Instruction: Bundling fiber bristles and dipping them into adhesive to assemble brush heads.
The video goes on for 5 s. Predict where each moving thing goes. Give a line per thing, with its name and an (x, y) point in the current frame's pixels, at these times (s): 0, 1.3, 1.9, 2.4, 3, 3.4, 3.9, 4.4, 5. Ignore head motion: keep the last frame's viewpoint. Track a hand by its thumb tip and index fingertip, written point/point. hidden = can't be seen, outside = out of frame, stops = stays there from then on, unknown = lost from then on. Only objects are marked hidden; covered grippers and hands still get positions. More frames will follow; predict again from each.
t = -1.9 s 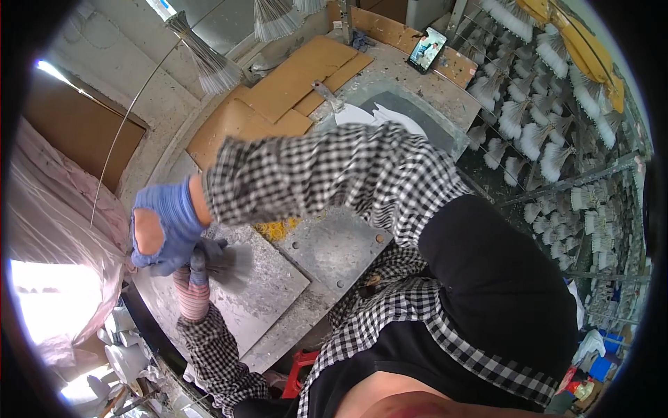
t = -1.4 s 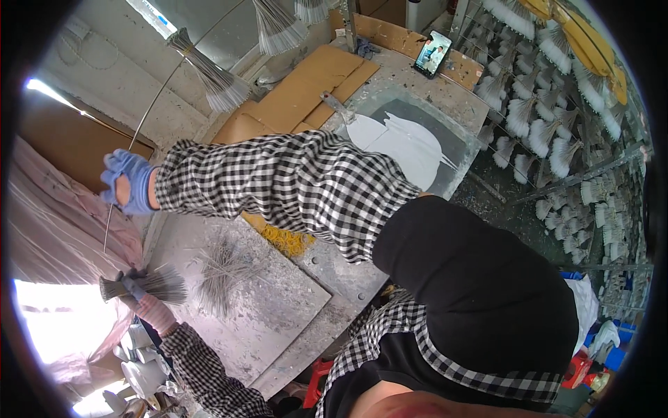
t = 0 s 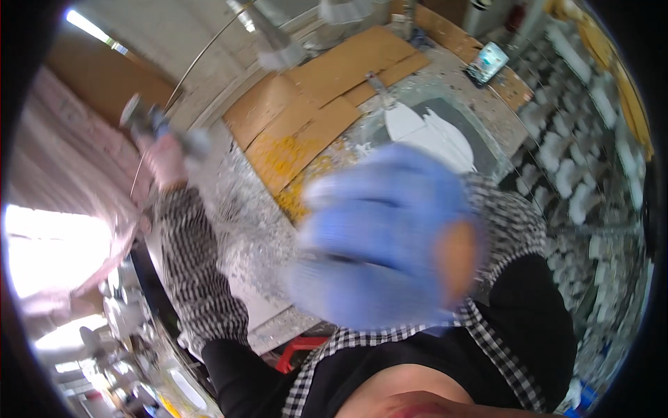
tied grey bristle bundle: (165, 127) (218, 73) stops
tied grey bristle bundle: (267, 38) hidden (287, 45) (288, 38) stops
bunch of white-tipped grey bristles: (238, 199) (238, 199) (238, 199) (238, 199) (252, 236) (213, 249) (267, 287) (308, 257) (286, 256)
left hand: (149, 121)/(146, 107) (203, 117)/(172, 106) (243, 283)/(234, 267) (231, 265)/(224, 235) (226, 246)/(226, 239) (205, 275)/(198, 261) (264, 298)/(269, 286) (315, 250)/(315, 234) (315, 243)/(306, 227)
right hand: (319, 286)/(319, 277) (248, 10)/outside (265, 71)/(267, 47) (233, 174)/(241, 156) (252, 223)/(246, 212) (282, 210)/(282, 202) (284, 141)/(273, 145) (356, 269)/(329, 256) (299, 283)/(272, 239)

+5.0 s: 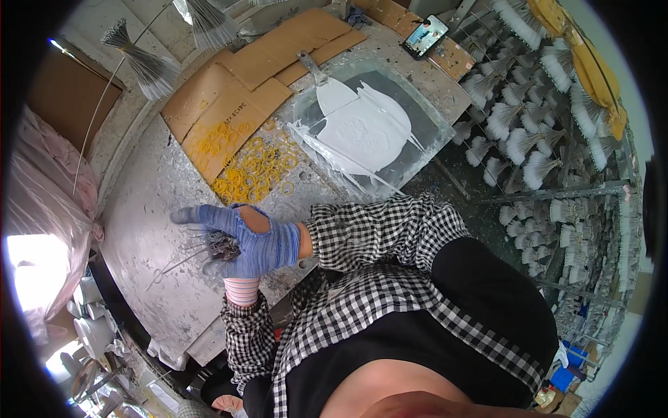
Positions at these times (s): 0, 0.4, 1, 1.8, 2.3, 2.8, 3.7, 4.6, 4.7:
bunch of white-tipped grey bristles: (222, 248) hidden hidden (154, 282) (164, 282) (167, 284) hidden (303, 273) (303, 277)
left hand: (238, 228)/(229, 213) (239, 227)/(228, 213) (249, 225)/(237, 213) (155, 270)/(152, 260) (168, 279)/(165, 271) (165, 292)/(164, 283) (278, 236)/(263, 220) (308, 245)/(289, 223) (308, 244)/(289, 222)
right hand: (216, 271)/(182, 225) (192, 285)/(172, 268) (213, 317)/(181, 283) (219, 199)/(217, 197) (223, 193)/(215, 186) (252, 231)/(248, 230) (252, 285)/(213, 251) (310, 253)/(283, 226) (310, 254)/(283, 229)

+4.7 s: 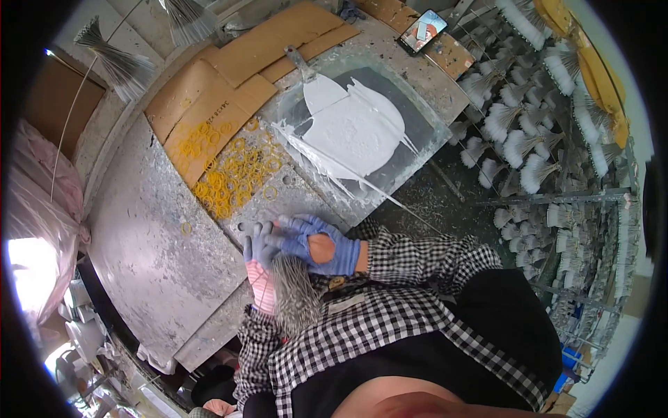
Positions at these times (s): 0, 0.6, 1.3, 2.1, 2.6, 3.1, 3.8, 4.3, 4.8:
bunch of white-tipped grey bristles: (293, 289) (290, 259) (286, 251) (278, 229) (295, 256) (293, 273) (293, 280) (249, 234) (254, 242)
left hand: (297, 251)/(277, 228) (310, 296)/(312, 285) (283, 309)/(290, 316) (278, 319)/(280, 319) (330, 288)/(335, 273) (336, 314)/(323, 285) (309, 305)/(293, 252) (286, 227)/(277, 219) (278, 225)/(265, 210)
right hand: (299, 262)/(271, 236) (322, 298)/(317, 295) (324, 278)/(334, 278) (316, 268)/(316, 246) (312, 307)/(310, 295) (326, 311)/(330, 305) (341, 310)/(340, 297) (282, 218)/(247, 187) (240, 348)/(186, 311)

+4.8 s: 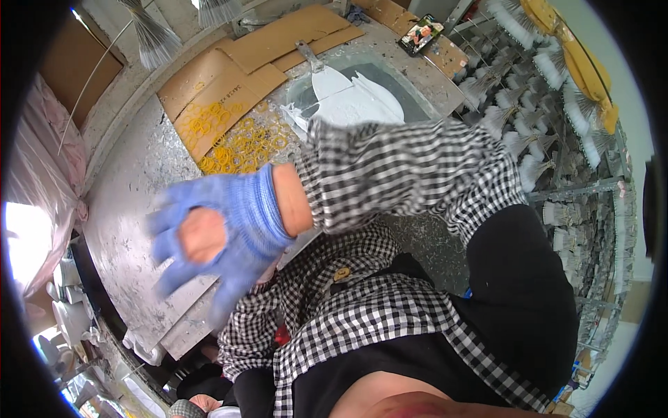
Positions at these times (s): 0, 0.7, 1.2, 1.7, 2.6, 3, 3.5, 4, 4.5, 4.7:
bunch of white-tipped grey bristles: (253, 213) (257, 227) (293, 236) (289, 264) (307, 233) (304, 227) (292, 256) (280, 253) (291, 240) (297, 237)
left hand: (277, 204)/(265, 188) (279, 199)/(272, 194) (236, 289)/(189, 257) (246, 322)/(203, 302) (315, 289)/(313, 277) (332, 258)/(335, 238) (306, 265)/(300, 243) (268, 246)/(237, 226) (279, 246)/(259, 229) (276, 260)/(266, 230)
right hand: (228, 309)/(176, 269) (280, 229)/(270, 192) (326, 279)/(318, 262) (332, 284)/(328, 270) (332, 281)/(330, 273) (330, 289)/(327, 279) (336, 297)/(332, 286) (323, 279)/(318, 262) (327, 272)/(322, 255) (326, 273)/(319, 256)

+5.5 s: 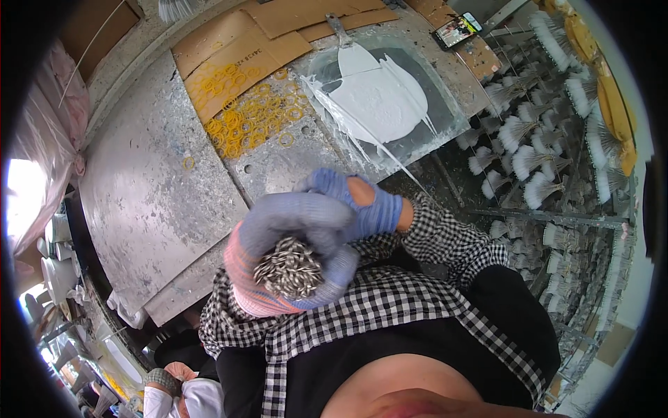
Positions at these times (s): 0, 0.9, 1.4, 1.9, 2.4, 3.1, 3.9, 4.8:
bunch of white-tipped grey bristles: (289, 268) (254, 205) (240, 178) (239, 186) (247, 183) (248, 197) (252, 194) (234, 205)
left hand: (343, 236)/(329, 192) (270, 165)/(275, 140) (181, 146)/(192, 139) (178, 170)/(186, 165) (181, 177)/(191, 181) (171, 194)/(183, 190) (179, 194)/(189, 195) (157, 211)/(173, 212)
right hand: (326, 246)/(304, 199) (223, 241)/(203, 190) (293, 98)/(290, 86) (306, 189)/(307, 178) (303, 184)/(306, 174) (304, 195)/(308, 183) (310, 194)/(313, 183) (354, 139)/(344, 144)

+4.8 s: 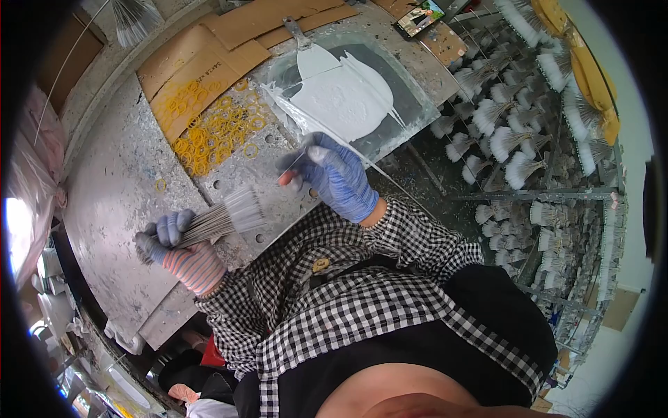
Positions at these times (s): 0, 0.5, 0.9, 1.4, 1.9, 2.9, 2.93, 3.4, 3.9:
bunch of white-tipped grey bristles: (207, 225) (214, 220) (225, 218) (277, 247) (256, 225) (223, 218) (211, 220) (225, 238) (234, 230)
left hand: (134, 240)/(149, 239) (142, 232)/(159, 227) (149, 228)/(165, 230) (289, 238)/(272, 223) (288, 219)/(260, 186) (231, 196)/(223, 188) (229, 196)/(220, 189) (266, 219)/(235, 180) (248, 191)/(254, 174)
right hand: (317, 145)/(308, 150) (305, 198)/(297, 189) (292, 207)/(292, 195) (312, 234)/(305, 214) (268, 202)/(242, 189) (227, 269)/(147, 175) (232, 254)/(163, 151) (249, 234)/(237, 216) (252, 224)/(247, 203)

